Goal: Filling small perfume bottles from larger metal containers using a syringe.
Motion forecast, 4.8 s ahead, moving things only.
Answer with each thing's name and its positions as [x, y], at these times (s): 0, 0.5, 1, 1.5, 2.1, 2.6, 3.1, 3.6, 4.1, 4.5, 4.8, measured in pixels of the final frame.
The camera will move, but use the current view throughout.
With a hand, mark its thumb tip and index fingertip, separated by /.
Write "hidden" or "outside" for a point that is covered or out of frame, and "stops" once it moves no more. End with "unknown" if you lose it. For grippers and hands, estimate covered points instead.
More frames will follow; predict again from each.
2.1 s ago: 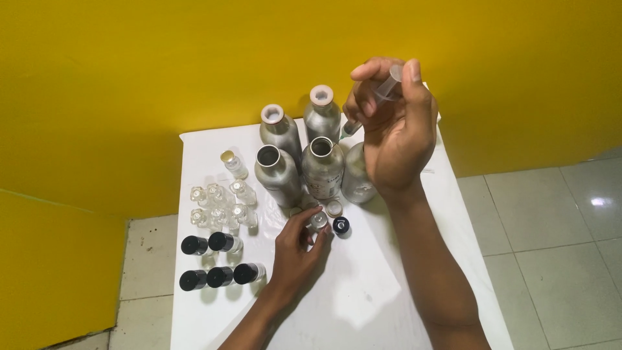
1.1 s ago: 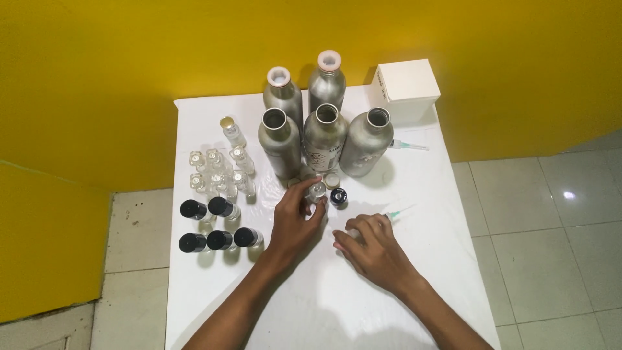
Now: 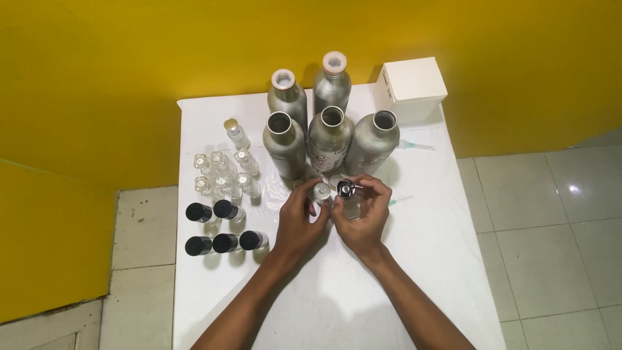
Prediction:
black spray cap with dip tube: [346, 189] [354, 200] [349, 202] [327, 189] [324, 184] stops
right hand: [333, 196]/[362, 183] [345, 204]/[356, 192] [340, 207]/[346, 191] [323, 198]/[332, 183] [326, 196]/[327, 182] [323, 199]/[321, 186] [324, 197]/[325, 183] [324, 196]/[325, 184] [321, 198]/[322, 184] [327, 197]/[320, 187] [325, 196]/[327, 180]

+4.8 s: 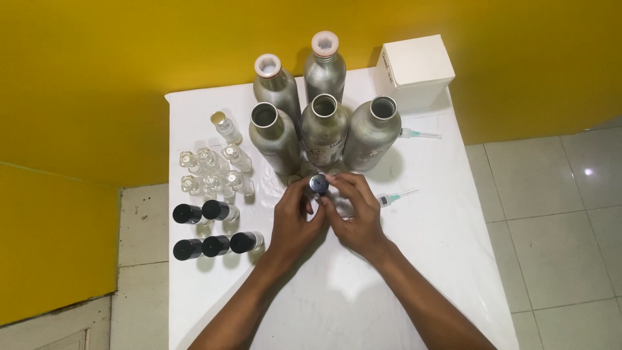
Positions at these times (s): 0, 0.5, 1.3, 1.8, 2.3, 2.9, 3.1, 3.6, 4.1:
left hand: [324, 201]/[319, 178] [327, 203]/[320, 177] [323, 202]/[317, 178] [322, 205]/[319, 185] [325, 197]/[327, 181] [317, 183]/[325, 188] [319, 182]/[323, 192] [311, 175]/[325, 187] [306, 188]/[331, 184]
right hand: [322, 196]/[323, 178] [324, 194]/[321, 180] [319, 197]/[325, 185] [313, 204]/[322, 184] [320, 199]/[332, 185] [322, 204]/[326, 195] [316, 202]/[326, 191] stops

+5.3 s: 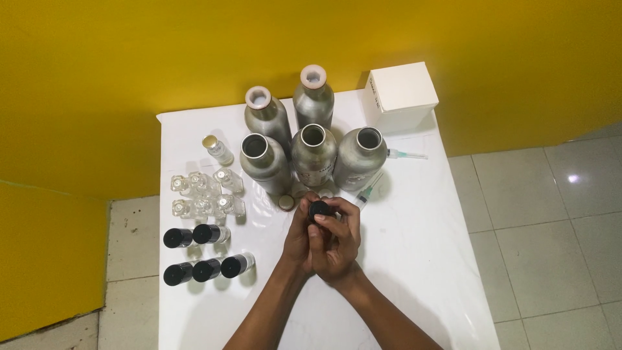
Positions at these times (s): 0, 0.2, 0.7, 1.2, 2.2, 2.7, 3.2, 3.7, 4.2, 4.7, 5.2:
right hand: [311, 226]/[315, 218] [315, 227]/[308, 217] [308, 226]/[309, 212] [311, 221]/[328, 209] [319, 220]/[314, 207] [309, 220]/[312, 213] [309, 220]/[318, 213] [316, 219]/[317, 205] [317, 219]/[314, 210] [318, 220]/[320, 213] [314, 219]/[324, 217]

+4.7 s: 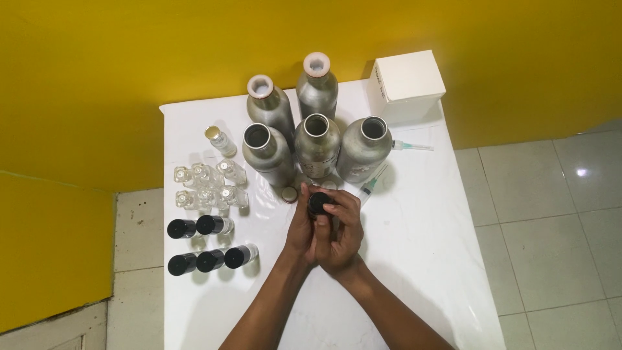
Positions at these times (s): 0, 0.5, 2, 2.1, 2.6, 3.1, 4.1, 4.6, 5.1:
left hand: [301, 184]/[319, 199] [300, 187]/[322, 196] [298, 182]/[316, 195] [299, 182]/[319, 193] [302, 183]/[327, 192] [306, 184]/[325, 193] [306, 187]/[327, 190] [307, 182]/[328, 189] [312, 184]/[340, 184]
right hand: [320, 214]/[322, 206] [316, 212]/[326, 210] [325, 208]/[328, 196] [323, 209]/[328, 198] [314, 208]/[329, 203] [323, 214]/[324, 199] [321, 209]/[325, 201] [310, 209]/[330, 201] [313, 206]/[328, 191]

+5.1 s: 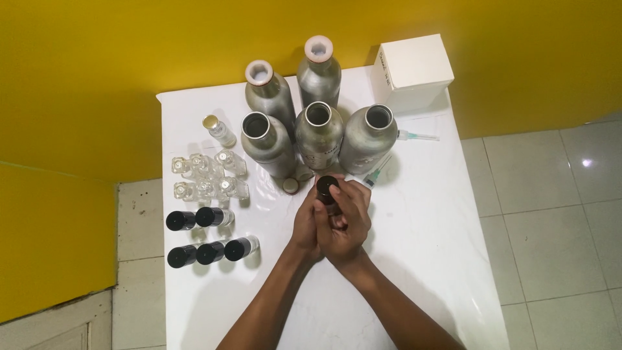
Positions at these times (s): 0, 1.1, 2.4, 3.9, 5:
black spray cap with dip tube: [328, 188] [324, 179] [320, 176] [338, 190] [337, 182]
left hand: [314, 178]/[343, 178] [306, 182]/[343, 183] [302, 177]/[343, 181] [319, 190]/[341, 177] [318, 178]/[341, 170]
right hand: [315, 200]/[331, 185] [310, 201]/[330, 177] [308, 198]/[327, 179] [338, 202]/[354, 176] [336, 201]/[353, 176]

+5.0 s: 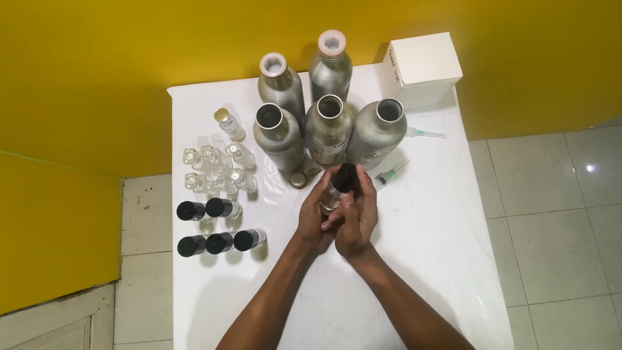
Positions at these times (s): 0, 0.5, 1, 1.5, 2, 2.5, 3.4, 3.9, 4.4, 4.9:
small clear glass perfume bottle: [331, 197] [328, 191] [332, 200] [323, 201] [335, 193] [346, 215] [338, 229] [315, 245] [352, 220] [348, 228]
black spray cap with dip tube: [344, 178] [338, 169] [348, 180] [347, 185] [358, 199] hidden hidden [337, 226] hidden hidden
left hand: [325, 174]/[347, 167] [319, 175]/[351, 175] [323, 183]/[344, 172] [333, 193]/[328, 190] [349, 207]/[337, 177] [362, 223]/[354, 198] [347, 234]/[351, 194] [351, 247]/[325, 221] [352, 228]/[355, 203] [360, 233]/[355, 206]
right hand: [344, 196]/[361, 172] [333, 188]/[357, 155] [345, 192]/[361, 171] [338, 192]/[361, 185] [364, 185]/[351, 186] [358, 201]/[347, 167] [375, 183]/[331, 163] [387, 172]/[333, 151] [392, 176]/[335, 163] [396, 177]/[338, 158]

